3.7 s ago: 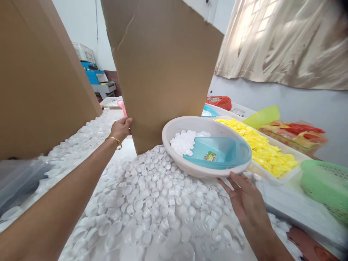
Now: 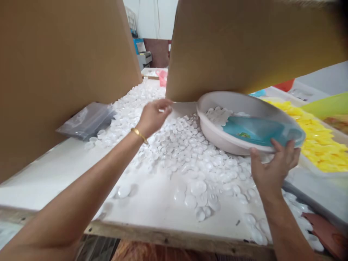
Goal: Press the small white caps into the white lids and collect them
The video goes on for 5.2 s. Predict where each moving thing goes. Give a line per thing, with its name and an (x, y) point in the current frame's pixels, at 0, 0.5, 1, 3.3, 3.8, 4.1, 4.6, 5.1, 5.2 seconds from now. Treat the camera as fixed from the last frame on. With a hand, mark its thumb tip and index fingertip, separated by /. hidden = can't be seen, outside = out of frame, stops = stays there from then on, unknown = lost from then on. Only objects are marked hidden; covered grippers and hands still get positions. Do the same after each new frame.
pale plastic basin with blue scoop: (247, 125) (230, 135) stops
left hand: (170, 110)/(172, 105) (171, 180)/(171, 174) (153, 196)/(158, 191) (150, 204)/(151, 194) (124, 177)/(137, 164) unknown
right hand: (249, 151)/(272, 140) (226, 163)/(237, 148) (173, 191)/(169, 186) (151, 219)/(146, 209) unknown

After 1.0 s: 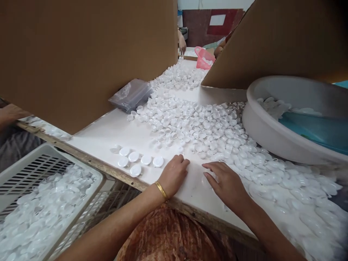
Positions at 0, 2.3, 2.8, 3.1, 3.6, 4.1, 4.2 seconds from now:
left hand: (184, 172)/(189, 169) (182, 177)/(182, 170) (170, 146)/(179, 139) unknown
right hand: (208, 173)/(202, 167) (184, 189)/(180, 180) unknown

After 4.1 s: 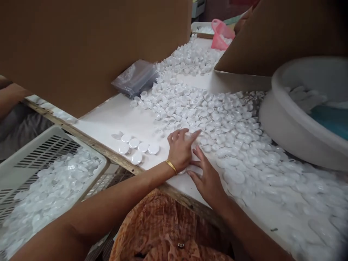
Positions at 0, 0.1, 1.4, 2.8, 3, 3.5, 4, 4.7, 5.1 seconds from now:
left hand: (193, 143)/(200, 131) (189, 139)/(196, 128) (176, 137)/(177, 127) (210, 183)/(211, 176) (195, 175)/(198, 171) (188, 147)/(189, 143) (182, 145)/(184, 141) (186, 135)/(194, 130) (182, 132)/(183, 125)
right hand: (190, 170)/(197, 147) (185, 172)/(193, 148) (230, 183)/(225, 174) (224, 169)/(217, 158) (210, 168)/(204, 158) (186, 152)/(187, 150) (188, 160)/(184, 152) (184, 162)/(177, 156) (183, 167)/(176, 159)

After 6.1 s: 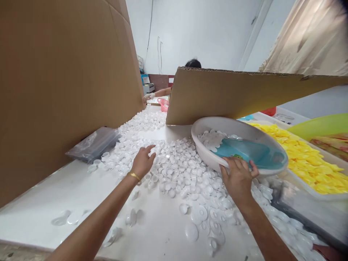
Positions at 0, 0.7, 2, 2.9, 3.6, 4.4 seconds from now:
brown cardboard sheet with torn edge: (226, 93) (226, 93) (198, 75) (192, 89) (200, 86) (200, 86)
pale plastic basin with blue scoop: (238, 147) (230, 143) (201, 148) stops
pack of clear plastic bags: (94, 142) (94, 142) hidden (92, 144) (93, 140) (95, 134)
left hand: (154, 154)/(155, 148) (167, 120)/(158, 108) (150, 54)/(153, 66) (82, 152)/(71, 156) unknown
right hand: (223, 164)/(223, 160) (210, 160)/(209, 154) (152, 103)/(148, 106) (144, 94)/(158, 107) (159, 104)/(159, 108) (160, 104)/(161, 108)

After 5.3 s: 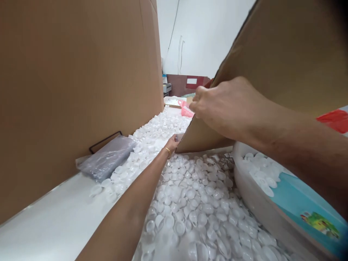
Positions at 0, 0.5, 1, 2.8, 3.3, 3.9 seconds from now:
brown cardboard sheet with torn edge: (277, 65) (278, 64) hidden hidden (284, 78) (336, 33)
left hand: (186, 139)/(183, 136) (182, 149)/(186, 142) (190, 158)/(192, 151) unknown
right hand: (216, 113)/(208, 117) (203, 103)/(189, 94) unknown

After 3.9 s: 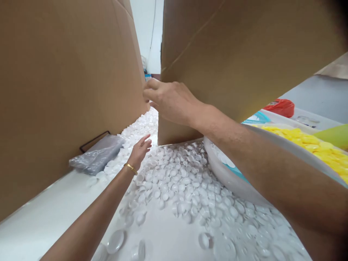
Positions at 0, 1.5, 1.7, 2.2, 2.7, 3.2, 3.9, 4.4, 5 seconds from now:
brown cardboard sheet with torn edge: (228, 58) (208, 111) stops
round white lid: hidden hidden hidden hidden hidden hidden outside (163, 252) (162, 260)
left hand: (152, 139)/(150, 135) outside outside (105, 257)/(109, 235) outside outside (155, 238)/(157, 233) (163, 248)/(161, 250) (159, 258)/(157, 260)
right hand: (153, 101)/(149, 100) outside outside (150, 254)/(140, 237) (234, 255)/(226, 245) outside outside/(167, 260) (164, 258)/(164, 251) outside/(157, 251)

